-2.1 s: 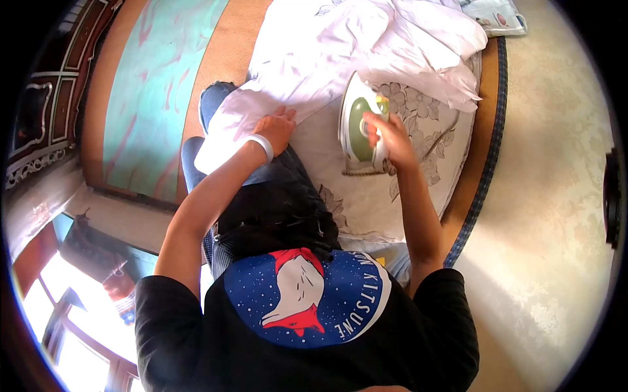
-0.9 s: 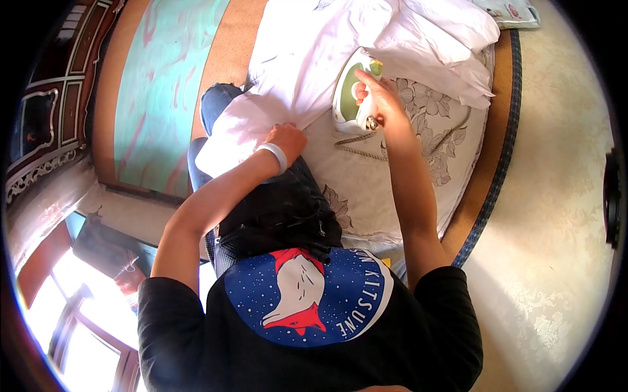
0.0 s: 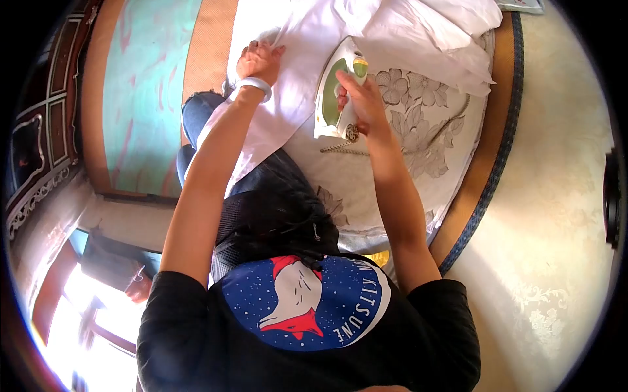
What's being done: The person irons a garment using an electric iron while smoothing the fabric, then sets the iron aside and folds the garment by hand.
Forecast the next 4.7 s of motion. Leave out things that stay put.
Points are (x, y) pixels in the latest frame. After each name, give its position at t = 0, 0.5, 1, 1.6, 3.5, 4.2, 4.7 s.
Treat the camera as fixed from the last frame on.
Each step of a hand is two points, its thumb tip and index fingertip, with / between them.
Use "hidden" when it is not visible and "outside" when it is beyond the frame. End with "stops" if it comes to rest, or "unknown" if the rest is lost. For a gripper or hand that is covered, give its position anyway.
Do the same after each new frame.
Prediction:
white and green electric iron: (339, 91) (339, 87) (342, 78) (342, 71) (340, 42) (337, 30) (336, 27)
white long-sleeved shirt: (329, 29) (328, 27) (329, 27) (325, 29) (362, 25) (363, 19) (364, 16)
left hand: (284, 48)/(266, 42) (276, 40)/(259, 38) (297, 14)/(283, 9) (318, 11)/outside outside outside outside
right hand: (339, 74)/(339, 79) (339, 71)/(339, 80) (339, 66)/(341, 74) (340, 59)/(342, 67) (333, 30)/(339, 39) (329, 14)/(334, 23) (328, 12)/(333, 19)

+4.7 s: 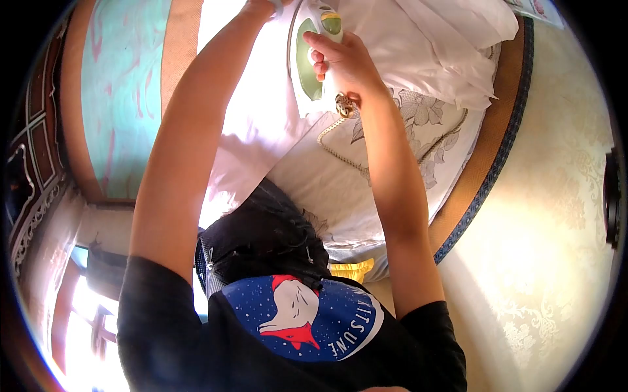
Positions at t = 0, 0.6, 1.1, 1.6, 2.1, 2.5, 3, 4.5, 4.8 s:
white and green electric iron: (316, 57) (314, 46) (312, 45) (310, 43) (325, 98) (316, 141) (314, 193) (333, 171) (329, 174)
white long-sleeved shirt: (353, 22) (357, 23) (285, 51) (289, 51) (297, 28) (313, 43) (309, 71) (309, 73) (304, 67)
left hand: outside outside (273, 24)/(257, 24) (240, 76)/(230, 75) (223, 119)/(213, 107) (207, 127)/(197, 116) (252, 166)/(242, 141) (257, 177)/(262, 169) (254, 175)/(261, 166)
right hand: (305, 37)/(313, 45) (302, 25)/(311, 34) (304, 16)/(310, 25) (298, 20)/(310, 30) (315, 76)/(328, 86) (309, 129)/(315, 127) (312, 188)/(314, 187) (337, 152)/(341, 154) (335, 157)/(339, 154)

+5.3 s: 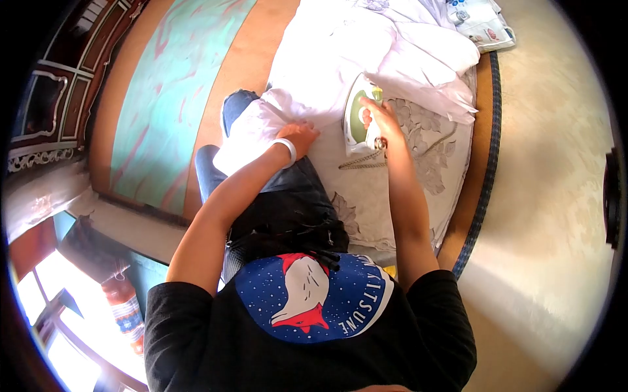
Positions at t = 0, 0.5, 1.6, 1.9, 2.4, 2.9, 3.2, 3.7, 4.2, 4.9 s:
white and green electric iron: (363, 116) (359, 110) (345, 124) (345, 118) (345, 107) (347, 96) (345, 88) (345, 78) (343, 105) (333, 128)
right hand: (361, 100)/(364, 105) (357, 96)/(361, 99) (342, 108)/(345, 114) (343, 102)/(345, 108) (342, 93)/(345, 97) (342, 80)/(343, 84) (341, 72)/(342, 75) (340, 59)/(339, 62) (340, 90)/(342, 95) (329, 114)/(333, 119)

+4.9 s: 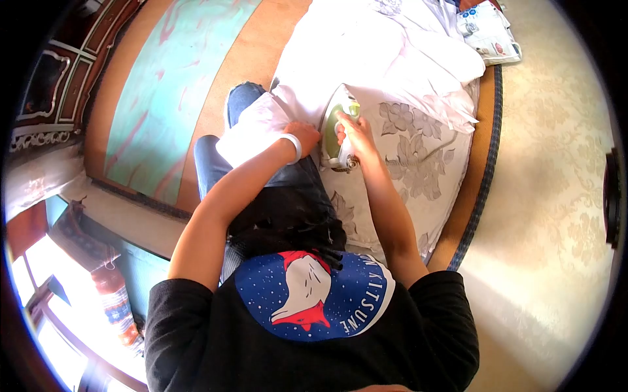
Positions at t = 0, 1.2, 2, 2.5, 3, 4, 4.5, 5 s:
white and green electric iron: (339, 127) (362, 66) (367, 77) (376, 119) (361, 133) (375, 137) (373, 137) (387, 137)
right hand: (337, 113)/(340, 118) (363, 47)/(366, 53) (364, 57)/(365, 64) (381, 102)/(381, 109) (369, 116)/(370, 121) (381, 121)/(381, 125) (382, 118)/(382, 122) (390, 122)/(391, 127)

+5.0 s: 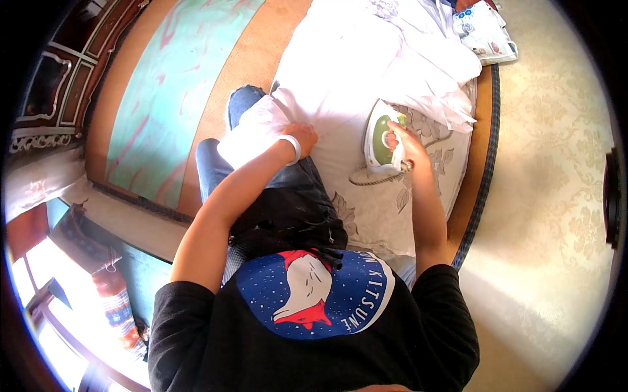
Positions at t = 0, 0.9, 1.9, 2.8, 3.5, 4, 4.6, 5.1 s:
white and green electric iron: (386, 137) (391, 106) (385, 134) (339, 97) (335, 69) (349, 79) (347, 111) (335, 107)
left hand: (306, 143)/(306, 139) (307, 143)/(305, 140) (308, 142)/(307, 138) (307, 142)/(305, 139) (308, 147)/(305, 145) (296, 132)/(294, 124) (241, 117)/(237, 119) (247, 149)/(238, 144)
right hand: (389, 123)/(390, 128) (391, 103)/(396, 105) (393, 124)/(392, 128) (342, 79)/(340, 84) (336, 53)/(337, 56) (354, 59)/(353, 64) (349, 95)/(349, 99) (336, 91)/(337, 96)

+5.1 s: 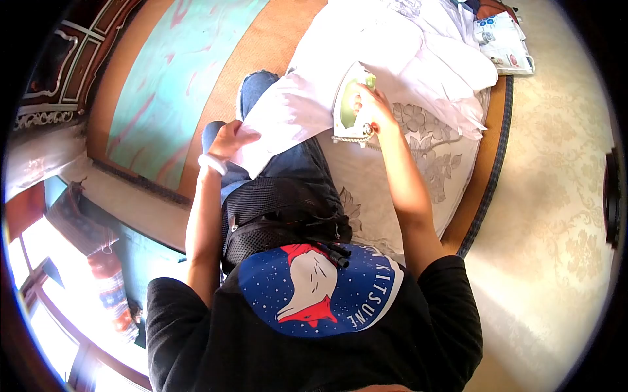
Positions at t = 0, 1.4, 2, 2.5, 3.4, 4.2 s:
white and green electric iron: (353, 102) (369, 97) (385, 102) (371, 113) (342, 124) (387, 110)
left hand: (259, 136)/(249, 131) (236, 150)/(239, 138) (238, 152)/(238, 134) (237, 153)/(236, 134) (242, 153)/(245, 134) (242, 151)/(245, 134)
right hand: (356, 86)/(355, 91) (375, 81)/(373, 84) (385, 95)/(387, 95) (370, 108)/(375, 109) (336, 126)/(345, 130) (388, 100)/(393, 103)

